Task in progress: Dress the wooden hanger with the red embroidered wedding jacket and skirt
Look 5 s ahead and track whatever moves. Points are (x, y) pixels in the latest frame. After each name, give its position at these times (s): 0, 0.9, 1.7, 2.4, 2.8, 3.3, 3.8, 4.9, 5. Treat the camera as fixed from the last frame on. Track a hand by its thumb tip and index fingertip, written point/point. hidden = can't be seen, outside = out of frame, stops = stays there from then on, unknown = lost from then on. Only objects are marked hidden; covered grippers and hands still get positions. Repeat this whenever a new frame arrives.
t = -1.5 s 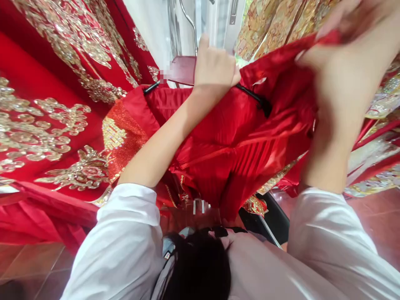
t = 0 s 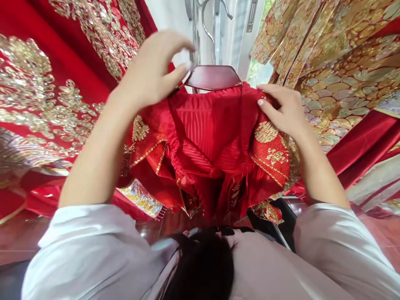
left hand: (205, 61)/(209, 53) (166, 77)/(160, 103) (168, 75)/(158, 99) (160, 89)/(158, 107) (161, 105)/(159, 102) (203, 159)/(200, 170) (200, 154)/(198, 163) (213, 178)/(208, 172) unknown
right hand: (257, 104)/(253, 91) (254, 90)/(272, 102) (261, 80)/(274, 99) (265, 87)/(272, 106) (256, 123)/(263, 131) (246, 151)/(238, 156) (227, 154)/(231, 146) (231, 168)/(228, 166) (232, 169)/(230, 170)

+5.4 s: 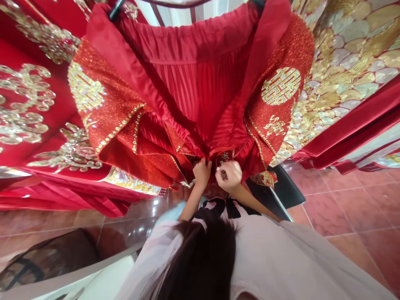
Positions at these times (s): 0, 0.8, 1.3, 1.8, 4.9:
red embroidered pleated skirt: (200, 112) (200, 112) (200, 113) (201, 110) (209, 113)
right hand: (221, 168)/(220, 170) (209, 164)/(210, 163) (211, 165)/(211, 167) (211, 164)/(212, 168) (197, 144)/(200, 141)

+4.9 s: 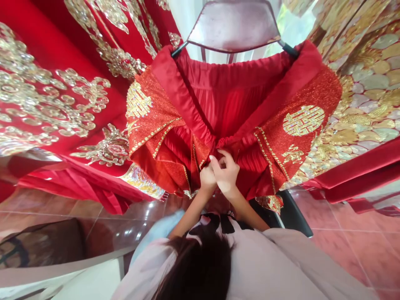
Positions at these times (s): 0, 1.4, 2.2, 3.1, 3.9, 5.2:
red embroidered pleated skirt: (225, 129) (223, 132) (223, 135) (224, 132) (224, 137) (220, 142)
left hand: (218, 168)/(216, 168) (219, 173)/(220, 175) (215, 160)/(210, 160) (196, 164)/(189, 161) (219, 159)/(213, 166) (216, 131)/(211, 129)
right hand: (211, 157)/(214, 154) (214, 166)/(210, 168) (217, 170)/(216, 178) (216, 173)/(216, 180) (235, 163)/(230, 158) (237, 125)/(237, 124)

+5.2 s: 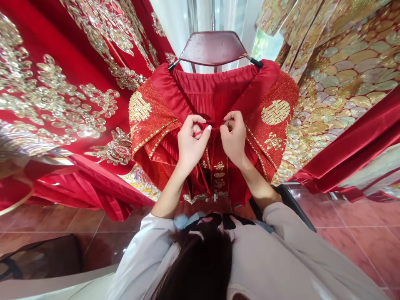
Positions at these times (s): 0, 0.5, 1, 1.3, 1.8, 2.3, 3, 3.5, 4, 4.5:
left hand: (207, 127)/(203, 126) (188, 131)/(188, 131) (202, 108)/(202, 112) (217, 121)/(215, 124) (213, 126)/(213, 130) (207, 125)/(206, 127) (204, 113)/(202, 112) (208, 120)/(204, 123) (166, 76)/(160, 82) (126, 67)/(140, 82)
right hand: (226, 122)/(226, 121) (238, 119)/(241, 114) (222, 127)/(232, 119) (217, 119)/(216, 116) (219, 122)/(213, 106) (228, 124)/(221, 99) (230, 110)/(225, 98) (229, 121)/(231, 120) (281, 79)/(273, 76) (289, 67)/(280, 83)

